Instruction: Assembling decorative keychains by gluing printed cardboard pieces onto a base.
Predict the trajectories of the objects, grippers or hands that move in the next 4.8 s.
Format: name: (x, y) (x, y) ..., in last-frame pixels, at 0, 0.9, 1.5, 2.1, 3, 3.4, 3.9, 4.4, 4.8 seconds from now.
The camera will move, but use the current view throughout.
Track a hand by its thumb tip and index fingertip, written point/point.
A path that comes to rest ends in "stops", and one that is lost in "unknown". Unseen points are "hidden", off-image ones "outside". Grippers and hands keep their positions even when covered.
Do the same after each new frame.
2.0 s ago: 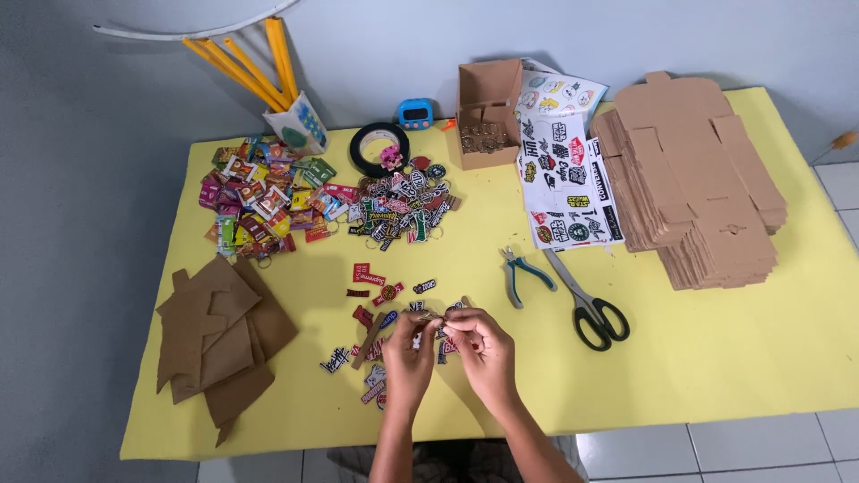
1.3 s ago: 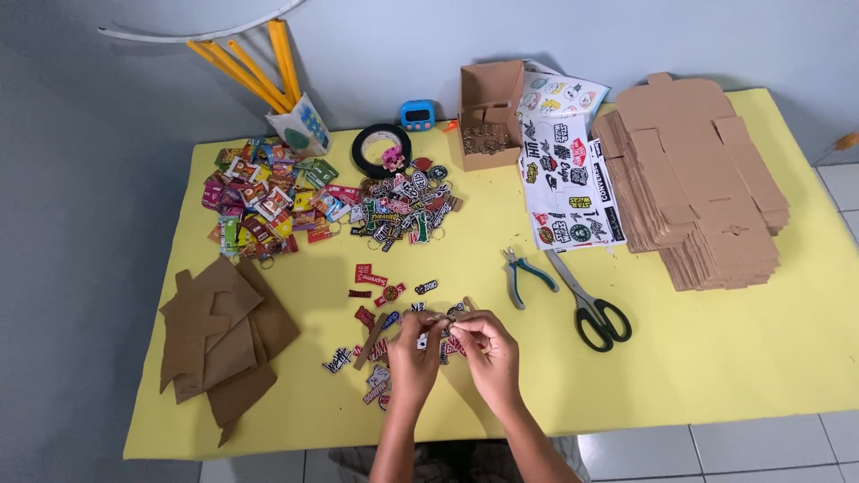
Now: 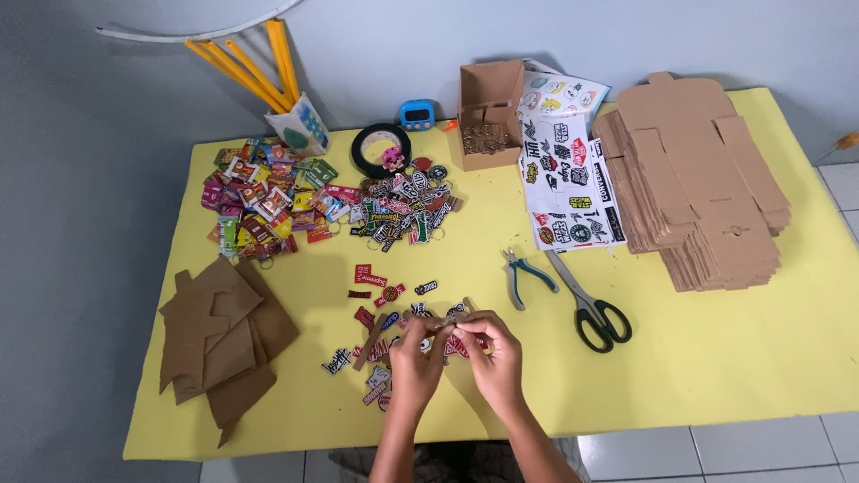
left hand: (449, 330)/(444, 329) (440, 327)/(432, 325) (448, 337)/(442, 334) (433, 329)/(425, 333) (448, 335)/(445, 331) (439, 333)/(434, 330) (436, 327)/(430, 330) (450, 332)/(446, 326) (456, 334)/(454, 331)

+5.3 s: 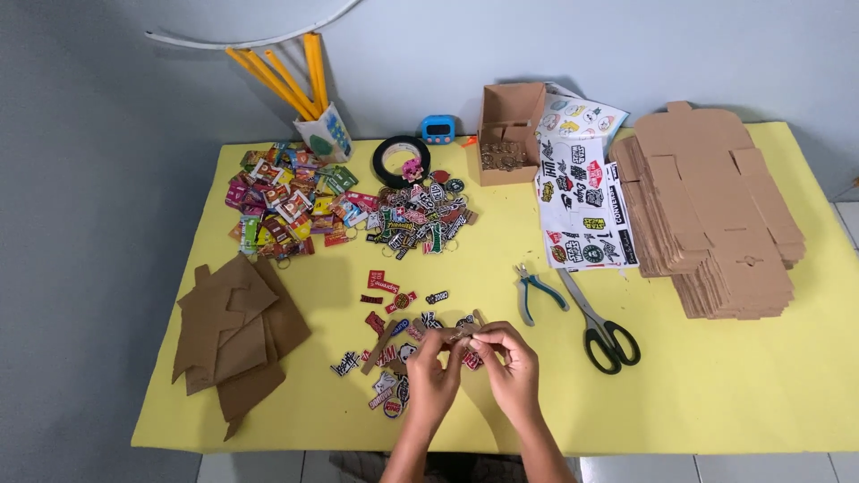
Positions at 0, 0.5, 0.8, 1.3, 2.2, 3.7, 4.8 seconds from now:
small cardboard tag with black and yellow print: (454, 334) (457, 323) (446, 308) (439, 292) (445, 286) (492, 246) (488, 243)
thin needle: hidden hidden (462, 320) (462, 301) (470, 304) hidden hidden
left hand: (467, 342)/(463, 337) (467, 331)/(462, 328) (454, 312)/(448, 312) (451, 299)/(446, 296) (453, 291)/(453, 291) (494, 255)/(487, 256) (489, 253)/(484, 254)
right hand: (476, 343)/(474, 343) (477, 333)/(475, 333) (471, 323)/(471, 322) (468, 307)/(468, 307) (474, 308)/(474, 307) (512, 244)/(517, 240) (498, 164)/(494, 164)

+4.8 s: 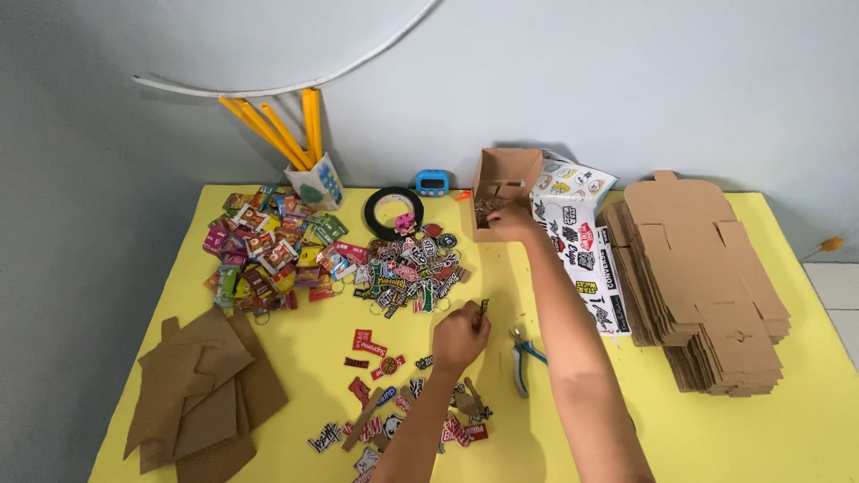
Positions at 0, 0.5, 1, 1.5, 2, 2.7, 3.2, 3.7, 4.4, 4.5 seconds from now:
small cardboard tag with black and yellow print: (483, 307) (485, 310) (485, 310) (485, 310) hidden hidden hidden hidden (516, 359) (516, 359)
metal key ring with chain: hidden (500, 225) (500, 219) (498, 240) (505, 291) (477, 350) (473, 364) (474, 373) (463, 383) (463, 384)
left hand: (484, 319)/(478, 319) (484, 322)/(479, 322) (484, 320)/(479, 320) (485, 320)/(480, 320) (495, 339)/(493, 331) (482, 363)/(470, 356) (459, 376)/(459, 371) (458, 390)/(461, 381) stops
right hand: (492, 223)/(487, 221) (501, 222)/(492, 217) (505, 211)/(496, 208) (502, 234)/(494, 232) (511, 279)/(500, 274) (487, 350)/(476, 345) (489, 360)/(480, 359) (484, 373)/(475, 370) (472, 392)/(470, 388) (472, 392)/(472, 390)

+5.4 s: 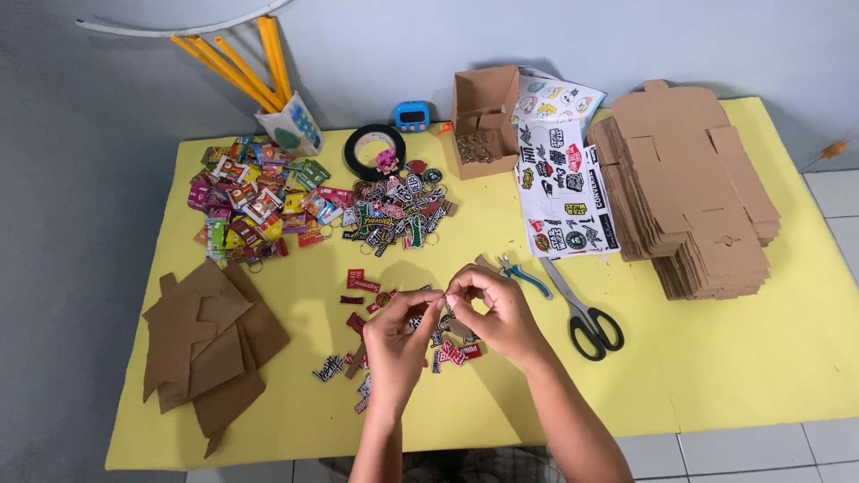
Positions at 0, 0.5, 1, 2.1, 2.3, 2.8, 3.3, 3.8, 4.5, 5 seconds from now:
blue-handled pliers: (519, 275) (519, 275) (512, 274) (488, 312) (485, 313) (488, 309) (488, 314) (494, 317) (547, 297) (577, 285)
metal key ring with chain: (446, 297) (445, 305) (415, 292) (443, 312) (442, 314) (446, 312) (447, 320) (452, 326) (508, 302) (530, 296)
left hand: (440, 305)/(440, 297) (434, 304)/(441, 301) (410, 296)/(417, 293) (431, 311)/(436, 312) (431, 314)/(436, 313) (436, 314)/(438, 307) (439, 323)/(430, 312) (444, 333)/(443, 317) (465, 271)/(467, 258) (489, 274)/(471, 249)
right hand: (449, 296)/(451, 303) (450, 302)/(453, 310) (494, 302)/(538, 275) (466, 332)/(479, 293) (468, 334)/(478, 295) (470, 330)/(480, 296) (469, 335)/(480, 304) (479, 342)/(487, 308) (528, 316)/(541, 290) (548, 313)/(565, 291)

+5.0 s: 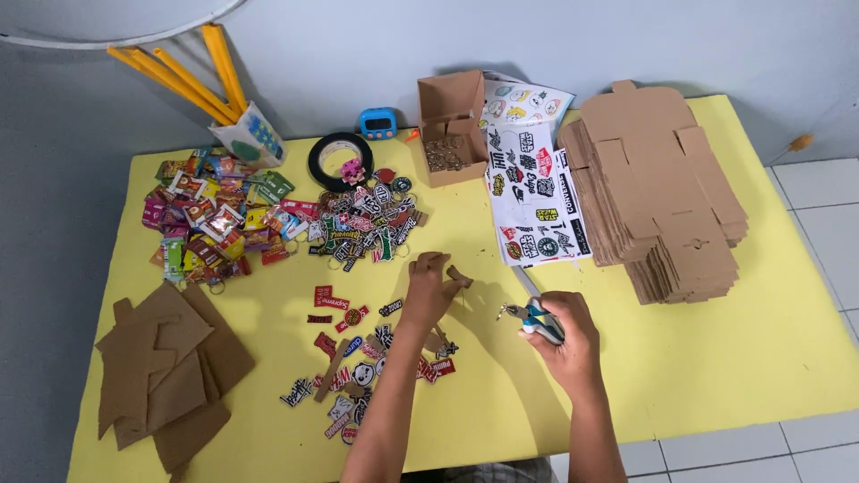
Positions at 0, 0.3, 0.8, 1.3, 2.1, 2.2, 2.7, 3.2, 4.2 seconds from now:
small cardboard tag with black and yellow print: (459, 276) (461, 278) (457, 293) (430, 319) (398, 341) (396, 340) (371, 357) (385, 354) (377, 350)
blue-handled pliers: (534, 318) (534, 315) (522, 318) (488, 328) (467, 327) (467, 327) (463, 333) (465, 343) (450, 348)
metal key ring with chain: (501, 311) (502, 310) (492, 307) (462, 324) (439, 328) (436, 326) (438, 326) (437, 339) (425, 335)
left hand: (464, 284)/(445, 258) (460, 285)/(458, 268) (461, 302)/(457, 294) (442, 329)/(436, 315) (422, 337)/(426, 329) (420, 337)/(425, 325) (401, 342)/(391, 353) (419, 344)/(410, 330) (411, 340)/(416, 332)
right hand: (520, 329)/(536, 305) (519, 326)/(535, 304) (508, 327)/(524, 308) (476, 339)/(485, 318) (458, 342)/(465, 318) (459, 343)/(466, 320) (456, 348)/(460, 323) (465, 357)/(456, 337) (456, 354)/(447, 363)

